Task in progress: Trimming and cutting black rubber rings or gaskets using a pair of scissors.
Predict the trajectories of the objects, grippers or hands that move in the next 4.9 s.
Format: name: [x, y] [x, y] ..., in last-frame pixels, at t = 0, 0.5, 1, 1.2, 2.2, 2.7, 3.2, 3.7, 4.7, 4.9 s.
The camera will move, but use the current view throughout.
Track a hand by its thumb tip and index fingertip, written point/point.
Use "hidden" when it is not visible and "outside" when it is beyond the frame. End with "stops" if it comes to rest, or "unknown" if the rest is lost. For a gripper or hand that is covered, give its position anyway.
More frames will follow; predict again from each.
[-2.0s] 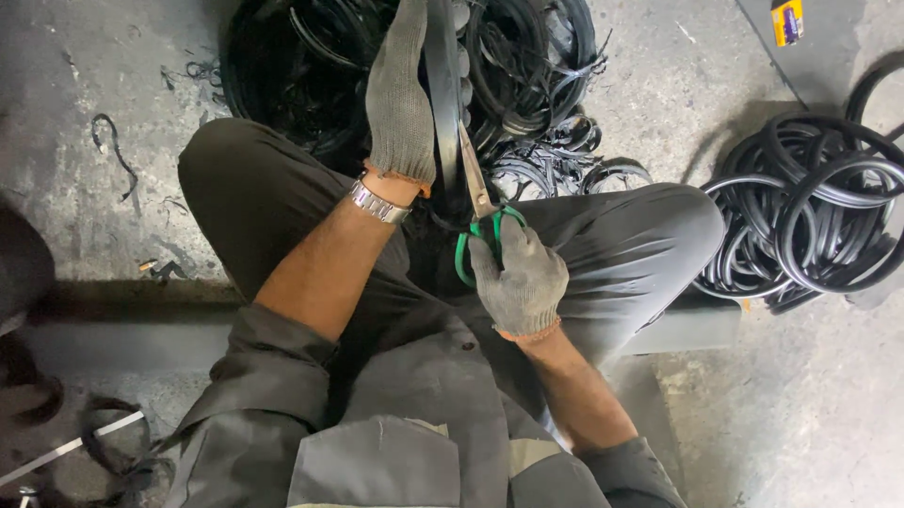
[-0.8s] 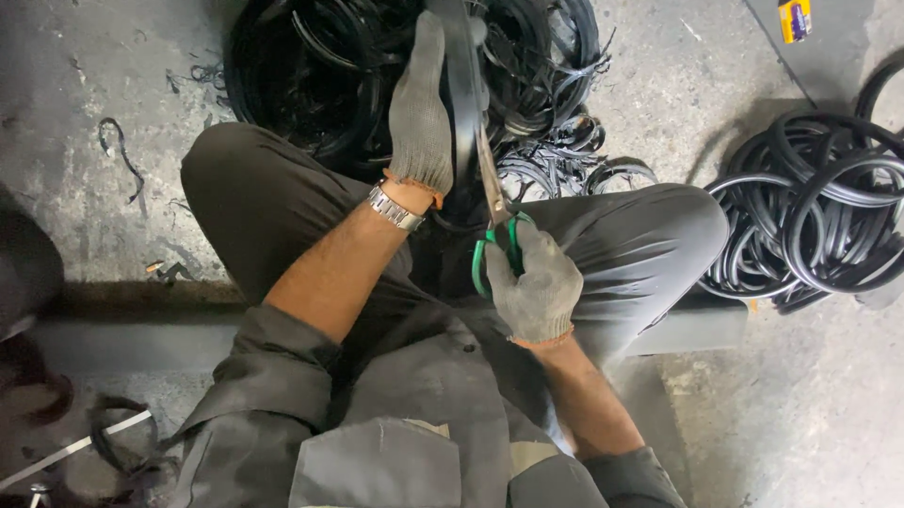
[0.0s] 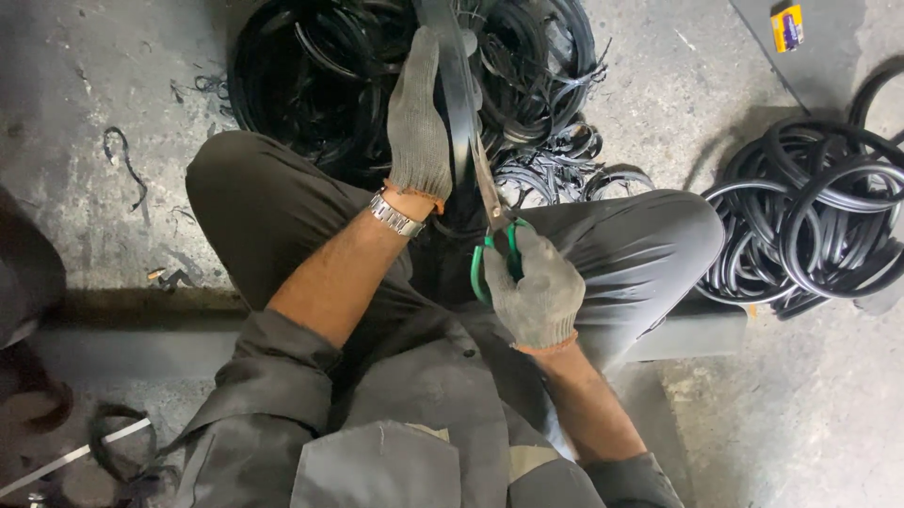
green-handled scissors: [496, 217] [498, 194] [527, 190] [508, 214] [497, 178] [565, 129] [477, 183] [492, 192] [485, 222] [485, 211]
smooth black rubber ring: [458, 102] [462, 99] [466, 105] [465, 109] [461, 91] [478, 110] [460, 125] [444, 113] [438, 99] [445, 99]
left hand: [425, 51]/[450, 35] [437, 74]/[456, 55] [436, 57]/[475, 39] [434, 52]/[465, 43] [449, 76]/[463, 58] [466, 95]/[491, 82] [448, 58]/[487, 81] [406, 33]/[453, 58] [404, 41]/[444, 52] [411, 42]/[457, 43]
right hand: [491, 247]/[513, 232] [486, 224]/[515, 213] [524, 215]/[541, 200] [511, 240]/[530, 221] [483, 207]/[514, 207] [549, 160]/[567, 153] [463, 214]/[487, 184] [474, 231]/[501, 202] [473, 253]/[504, 233] [472, 241]/[505, 226]

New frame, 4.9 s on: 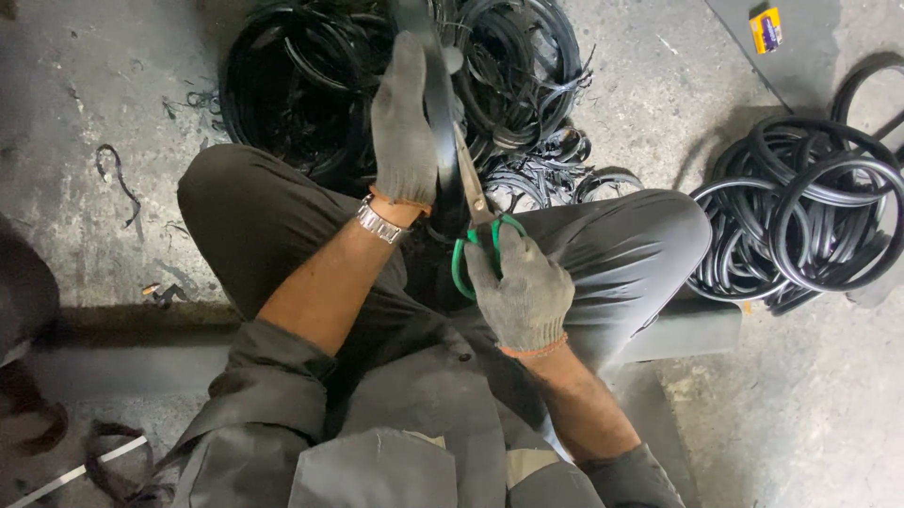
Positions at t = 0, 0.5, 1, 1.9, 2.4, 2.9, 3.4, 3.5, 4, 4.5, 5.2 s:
green-handled scissors: [480, 214] [478, 185] [530, 109] [495, 208] [481, 228] [481, 226] [503, 246] [514, 255] [517, 245] [504, 232] [499, 234]
smooth black rubber ring: [438, 106] [439, 95] [465, 98] [425, 103] [415, 109] [421, 109] [451, 126] [462, 138] [466, 115] [450, 103] [448, 121]
left hand: [404, 51]/[449, 52] [419, 69]/[442, 56] [455, 78]/[476, 77] [393, 35]/[429, 33] [368, 26]/[409, 24] [372, 32]/[416, 39] [414, 56]/[448, 83] [434, 76]/[463, 96] [431, 55]/[472, 82] [412, 42]/[458, 74] [411, 58]/[442, 57]
right hand: [468, 245]/[501, 230] [467, 215]/[498, 214] [512, 148]/[532, 129] [499, 230]/[503, 217] [477, 260]/[501, 236] [472, 258]/[503, 230] [491, 272]/[515, 252] [503, 282]/[528, 264] [514, 274]/[539, 254] [498, 259]/[525, 235] [493, 262]/[519, 240]

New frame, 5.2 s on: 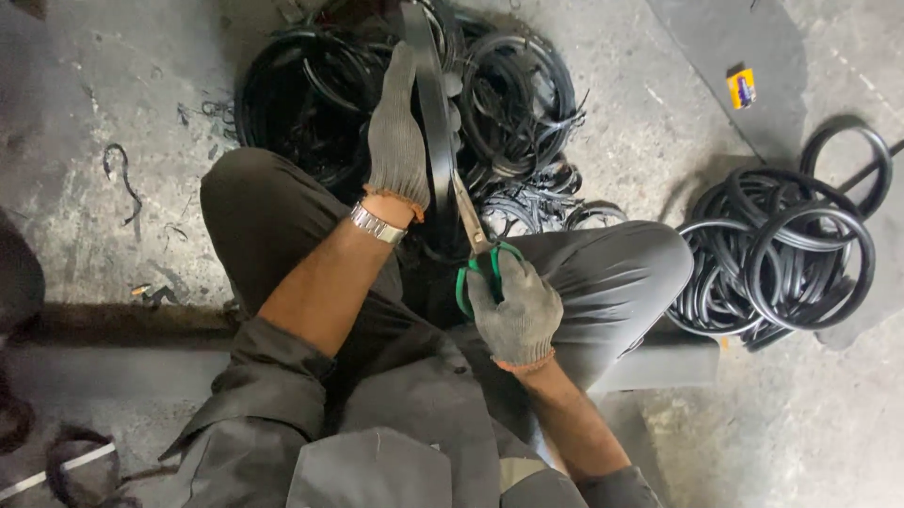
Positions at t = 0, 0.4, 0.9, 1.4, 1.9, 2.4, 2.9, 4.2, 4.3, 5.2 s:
green-handled scissors: [479, 243] [474, 234] [469, 228] [460, 219] [464, 195] [536, 127] [458, 207] [463, 194] [471, 182] [526, 203]
smooth black rubber ring: [434, 124] [425, 114] [422, 103] [419, 102] [437, 102] [469, 102] [444, 133] [438, 95] [445, 98] [462, 104]
left hand: [400, 56]/[432, 59] [386, 35]/[430, 48] [380, 32]/[416, 29] [378, 35]/[416, 45] [418, 65]/[439, 54] [457, 89]/[469, 72] [424, 42]/[463, 67] [412, 58]/[448, 54] [426, 61]/[454, 58] [478, 97]/[483, 98]
right hand: [470, 271]/[499, 249] [466, 261]/[494, 240] [460, 257]/[489, 234] [449, 247]/[478, 225] [454, 228]/[475, 214] [525, 148]/[519, 146] [444, 231]/[465, 209] [454, 226]/[479, 217] [461, 215]/[483, 210] [512, 221]/[522, 213]

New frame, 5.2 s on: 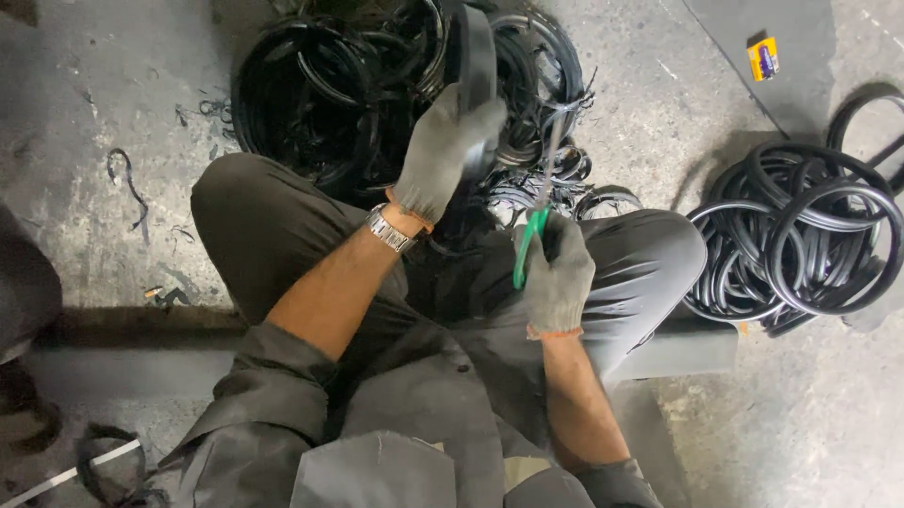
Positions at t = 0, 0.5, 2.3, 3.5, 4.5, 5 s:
green-handled scissors: [541, 209] [639, 190] outside [575, 100] [563, 97] [508, 124]
smooth black rubber ring: [473, 113] [423, 67] hidden [820, 202] stops
black rubber ring with flash: [308, 107] [308, 107] [308, 107] [308, 107] [308, 107] [277, 104]
left hand: [488, 106]/[493, 106] [271, 36]/[325, 85] [468, 117]/[456, 96] [393, 115]/[378, 87] [426, 150]/[419, 136] [331, 85]/[324, 97]
right hand: [528, 227]/[537, 218] [629, 186]/[590, 183] outside [559, 110]/[581, 108] [543, 109]/[569, 111] [493, 133]/[515, 150]

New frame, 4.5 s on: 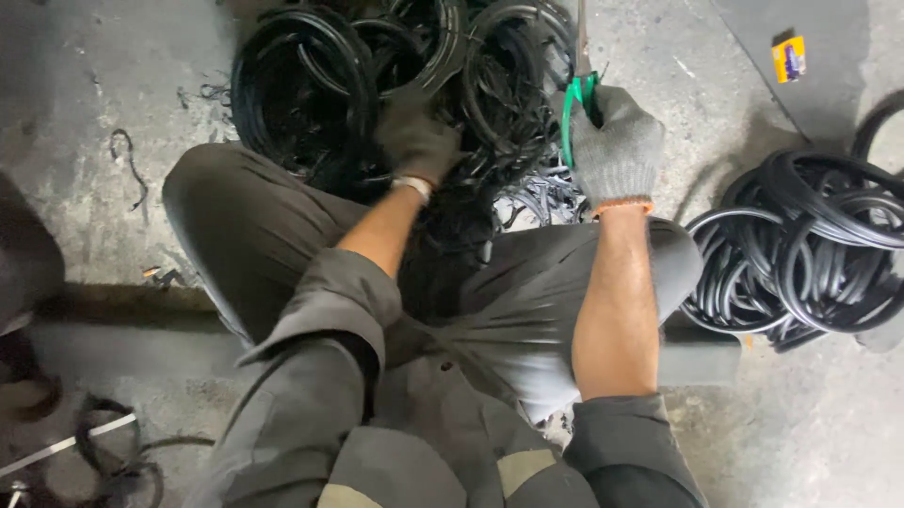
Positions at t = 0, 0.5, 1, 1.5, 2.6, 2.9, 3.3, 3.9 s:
green-handled scissors: [582, 78] [523, 107] [508, 139] [488, 165] [488, 165] [488, 165] [488, 165] hidden
black rubber ring with flash: [304, 92] [295, 88] [330, 30] [487, 55] outside [441, 6] [549, 130] [547, 138]
thin black rubber strip: hidden hidden hidden hidden [526, 125] [556, 146] [623, 194] [662, 111]
left hand: [443, 139]/[436, 125] [351, 70]/[344, 83] [299, 14]/[278, 20] [456, 34]/[474, 24] outside/[268, 27] [378, 42]/[380, 58] [474, 166]/[465, 145] [525, 127]/[511, 100]
right hand: [563, 96]/[591, 98] [510, 119]/[532, 139] [520, 159]/[536, 160] [518, 111]/[518, 75] [660, 114]/[658, 91] [568, 79]/[609, 42] [567, 150]/[590, 92] [602, 95]/[586, 100]

